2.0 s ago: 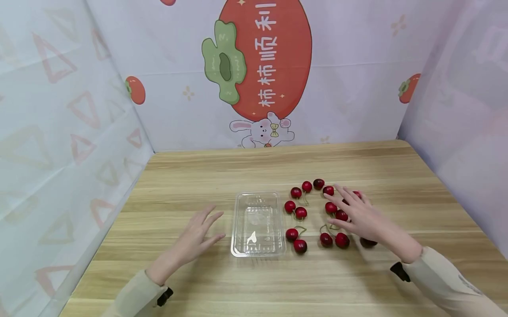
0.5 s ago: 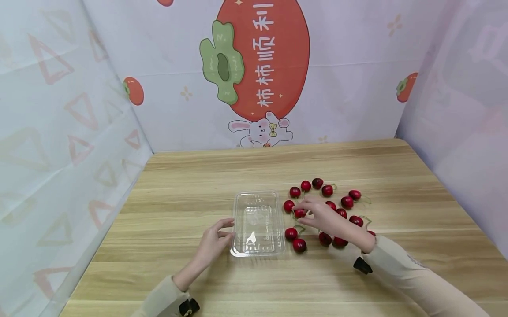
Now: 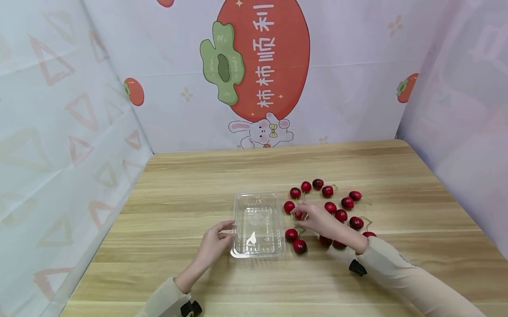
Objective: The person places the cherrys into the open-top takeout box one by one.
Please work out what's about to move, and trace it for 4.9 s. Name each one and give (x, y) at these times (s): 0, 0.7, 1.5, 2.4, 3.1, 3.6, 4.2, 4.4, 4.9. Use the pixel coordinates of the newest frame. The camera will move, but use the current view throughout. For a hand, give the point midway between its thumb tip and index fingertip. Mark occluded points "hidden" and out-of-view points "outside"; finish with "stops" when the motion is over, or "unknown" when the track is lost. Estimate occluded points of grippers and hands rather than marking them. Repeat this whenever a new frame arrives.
pair of red cherries: (294, 210) (294, 210) (293, 210) (290, 197) (278, 199) (273, 204) (269, 208) stops
right hand: (293, 221) (292, 221) (296, 212) (299, 196) (289, 195) (283, 200) (278, 205) stops

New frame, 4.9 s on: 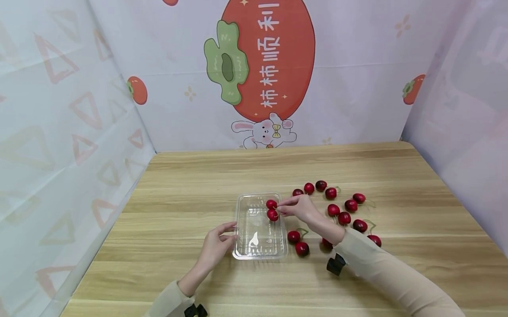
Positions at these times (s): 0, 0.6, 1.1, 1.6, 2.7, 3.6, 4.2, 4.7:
pair of red cherries: (272, 210) (272, 212) (269, 213) (263, 214) stops
right hand: (279, 209) (278, 210) (277, 209) (281, 205) (305, 203) (309, 205) stops

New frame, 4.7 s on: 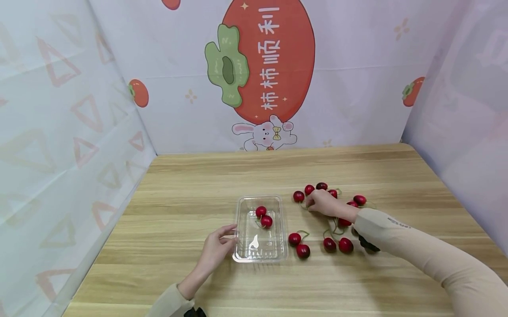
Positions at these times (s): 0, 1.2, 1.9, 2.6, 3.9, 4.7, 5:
pair of red cherries: (304, 194) (302, 185) (292, 185) (278, 206) (273, 232) (274, 238) (271, 244)
right hand: (309, 210) (308, 199) (300, 202) (292, 223) (287, 244) (283, 244) (283, 242)

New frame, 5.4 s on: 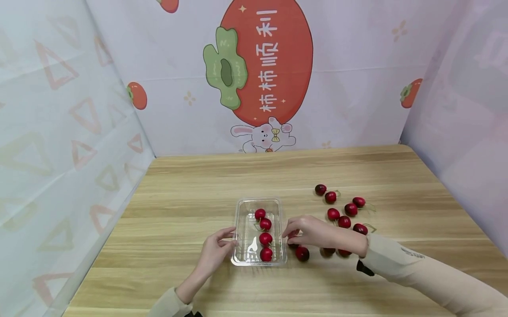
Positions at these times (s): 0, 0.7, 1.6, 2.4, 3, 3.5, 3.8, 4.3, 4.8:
right hand: (286, 242) (304, 226) (322, 206) (334, 190) (337, 188) (338, 190) stops

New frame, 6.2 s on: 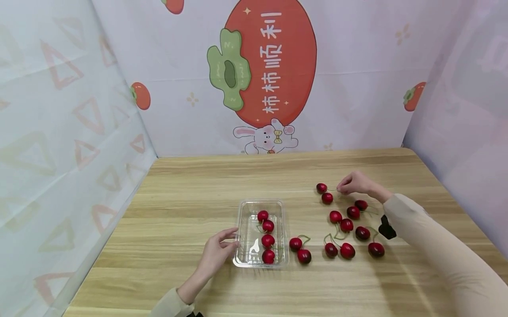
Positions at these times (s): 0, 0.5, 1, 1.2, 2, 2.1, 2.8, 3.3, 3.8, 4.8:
pair of dark red cherries: (325, 194) (320, 188) (311, 188) (307, 189) (288, 204) (286, 206) (268, 215) (260, 214) (255, 213) (252, 217)
right hand: (339, 190) (335, 188) (327, 188) (324, 189) (305, 204) (302, 206) (285, 215) (275, 214) (267, 212) (260, 215)

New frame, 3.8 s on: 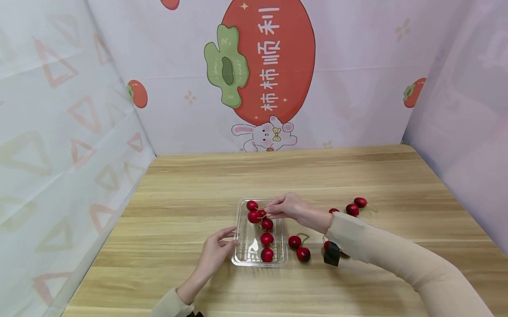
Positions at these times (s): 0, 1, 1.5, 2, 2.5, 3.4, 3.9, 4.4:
right hand: (266, 211) (258, 214) (259, 215) (265, 212) (273, 208) (295, 221) (302, 228) (304, 233)

